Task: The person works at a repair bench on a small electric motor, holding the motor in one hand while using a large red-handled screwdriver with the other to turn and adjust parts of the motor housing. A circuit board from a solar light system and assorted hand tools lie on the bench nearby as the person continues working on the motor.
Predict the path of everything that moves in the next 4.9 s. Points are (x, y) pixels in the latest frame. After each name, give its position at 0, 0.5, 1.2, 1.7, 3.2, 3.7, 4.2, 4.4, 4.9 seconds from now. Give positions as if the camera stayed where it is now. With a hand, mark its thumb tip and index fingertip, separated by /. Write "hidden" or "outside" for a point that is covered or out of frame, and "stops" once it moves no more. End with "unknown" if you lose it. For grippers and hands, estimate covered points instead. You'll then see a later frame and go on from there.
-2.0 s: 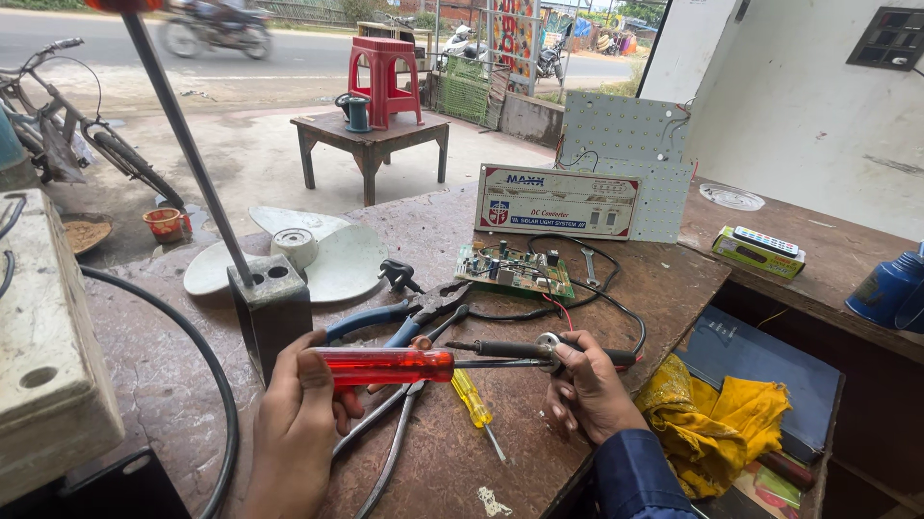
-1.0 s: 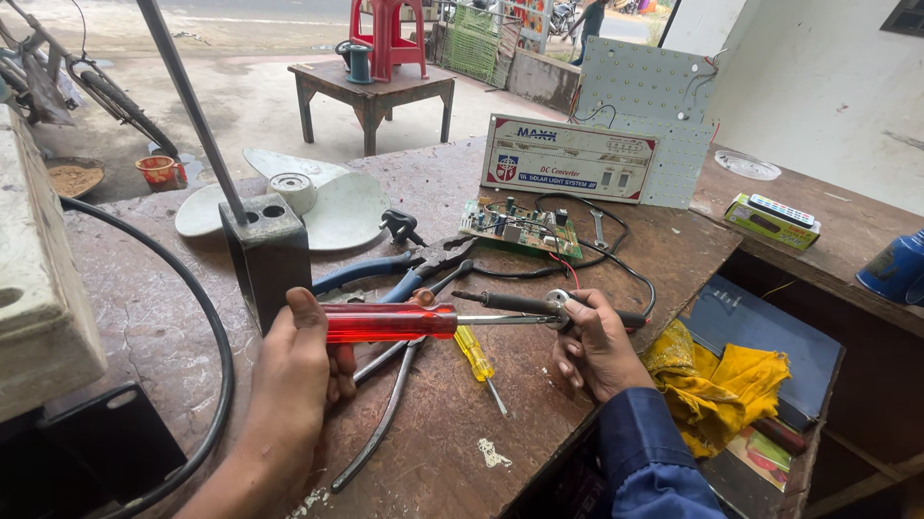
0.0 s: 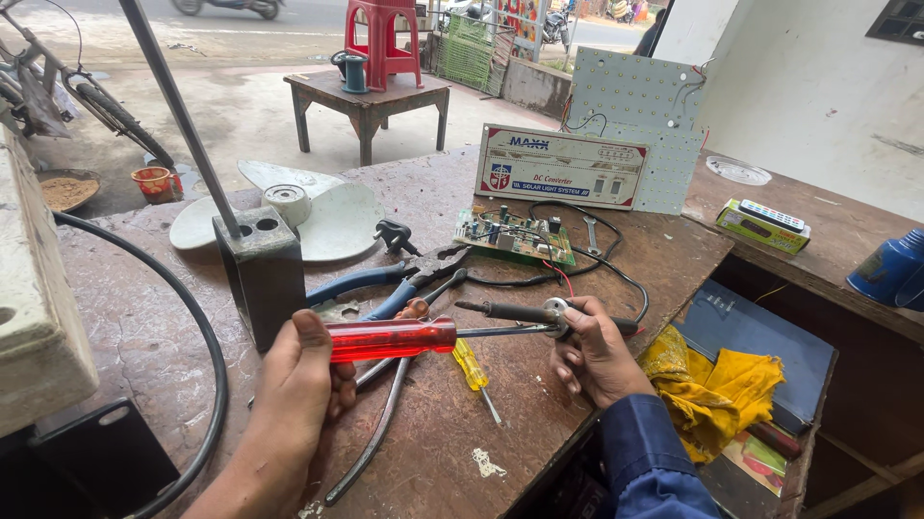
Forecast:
large red-handled screwdriver: (424, 337) (430, 332) (422, 345) (429, 344) (436, 374) (443, 388) (354, 336) (350, 348) (351, 346)
small electric motor: (559, 317) (562, 324) (554, 328) (560, 326) (538, 332) (540, 332) (535, 321) (531, 313) (548, 314)
left hand: (313, 313)/(344, 339) (350, 338)/(365, 319) (368, 347)/(365, 341) (375, 377)/(373, 330) (385, 437)/(412, 385) (380, 444)/(402, 389) (339, 393)/(327, 346) (325, 403)/(321, 355) (335, 387)/(335, 341)
right hand: (569, 309)/(559, 312) (570, 312)/(563, 318) (562, 317)/(559, 320) (571, 314)/(562, 319) (546, 323)/(544, 317) (548, 320)/(545, 320) (541, 309)/(543, 313) (541, 312)/(539, 303) (571, 318)/(555, 305)

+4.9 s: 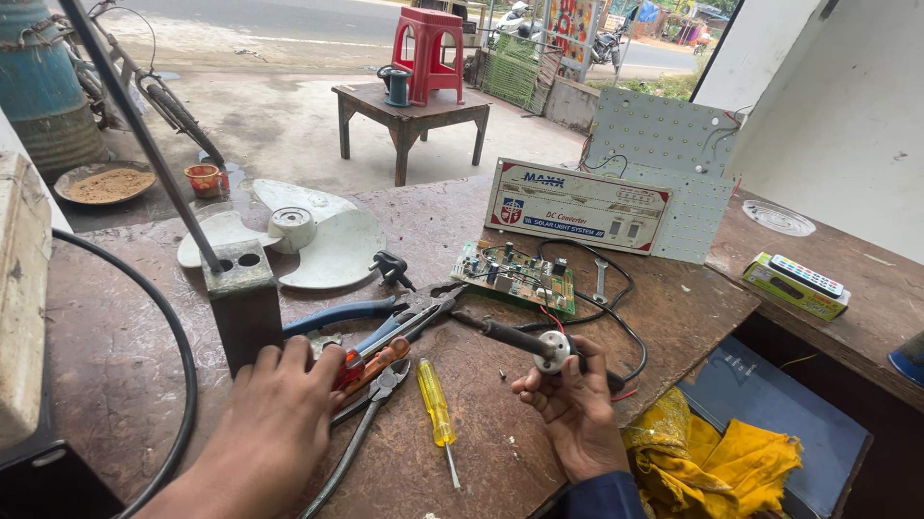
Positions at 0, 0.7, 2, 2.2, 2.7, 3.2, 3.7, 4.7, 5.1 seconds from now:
large red-handled screwdriver: (344, 369) (325, 380) stops
small electric motor: (554, 352) (548, 360) (563, 375) (558, 371) (553, 371) (552, 372) (549, 366) stops
left hand: (330, 404)/(336, 357) (503, 380)/(504, 376) (520, 398)/(546, 357) (519, 385)/(542, 348) (530, 380)/(540, 348) (521, 376)/(539, 346) (508, 377)/(534, 344) (508, 380)/(539, 333) (515, 379)/(550, 334)
right hand: (577, 359)/(563, 342) (573, 369)/(558, 356) (546, 380)/(554, 353) (555, 376)/(553, 355) (546, 374)/(548, 353) (540, 379)/(546, 354) (544, 371)/(544, 353) (544, 370)/(546, 355) (539, 376)/(546, 356)

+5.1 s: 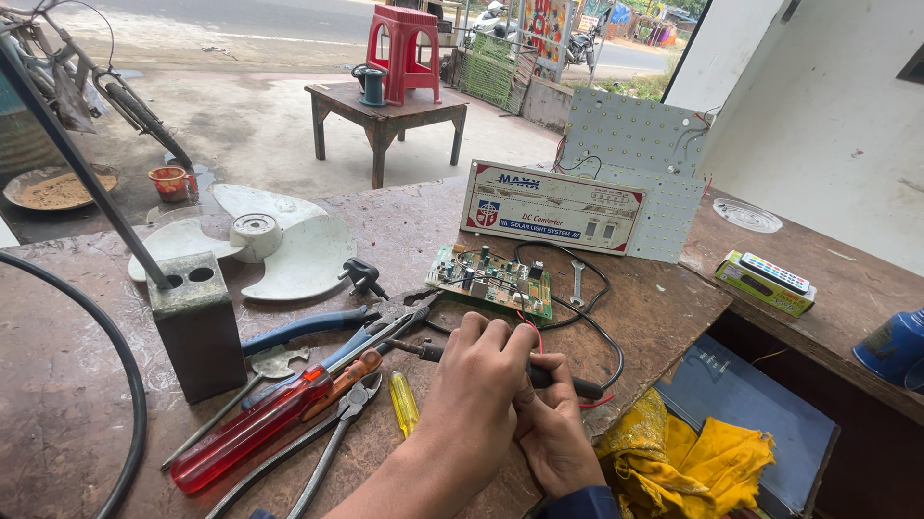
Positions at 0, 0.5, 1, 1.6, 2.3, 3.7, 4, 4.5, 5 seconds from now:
large red-handled screwdriver: (294, 396) (294, 396) (294, 396) (294, 396) hidden (351, 354) (355, 351) (370, 349) (378, 351)
small electric motor: (524, 366) (519, 364) (522, 353) (524, 357) (511, 369) (506, 371) (506, 372) (514, 376) (505, 377)
left hand: (494, 384)/(529, 338) (487, 371)/(514, 343) (495, 355)/(518, 332) (485, 369)/(521, 334) (389, 322)/(376, 280) (216, 356)/(243, 312) (236, 332)/(255, 320) (251, 325)/(269, 313) (266, 326)/(276, 308)
right hand: (519, 379)/(526, 358) (520, 367)/(523, 352) (524, 360)/(524, 344) (526, 362)/(526, 346) (501, 372)/(517, 355) (522, 364)/(497, 349) (516, 364)/(493, 350) (527, 364)/(505, 349) (522, 366)/(497, 352)

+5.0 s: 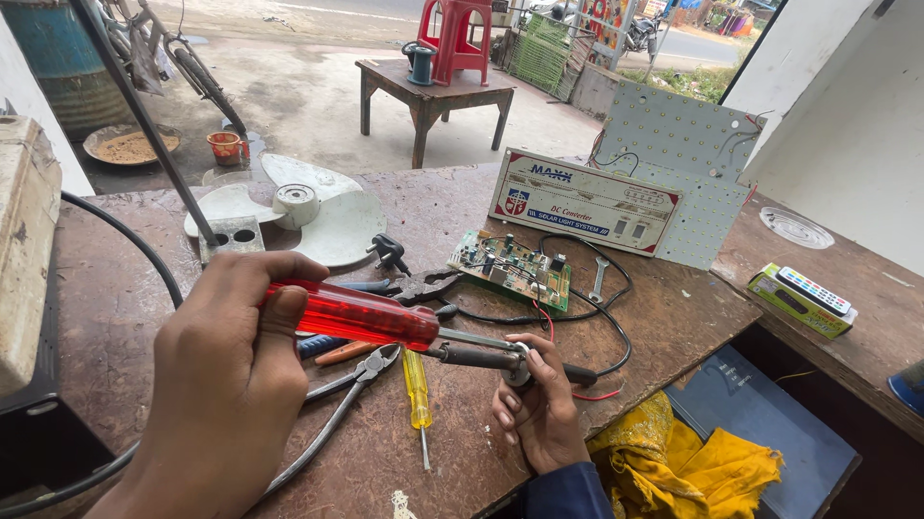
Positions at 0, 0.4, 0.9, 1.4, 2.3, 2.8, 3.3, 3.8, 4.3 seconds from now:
large red-handled screwdriver: (396, 323) (395, 324) (395, 327) (391, 300) (400, 311) (405, 310) (406, 311) (395, 313) (401, 303)
left hand: (298, 289)/(308, 274) (293, 292)/(305, 275) (296, 288)/(308, 278) (309, 261)/(292, 240) (295, 290)/(297, 260) (299, 292)/(297, 257) (292, 280)/(298, 259) (294, 290)/(293, 255) (309, 287)/(296, 239)
right hand: (537, 355)/(515, 339) (533, 355)/(511, 339) (534, 355)/(512, 339) (531, 340)/(513, 331) (539, 339)/(521, 332) (542, 338)/(525, 332) (538, 338)/(521, 331) stops

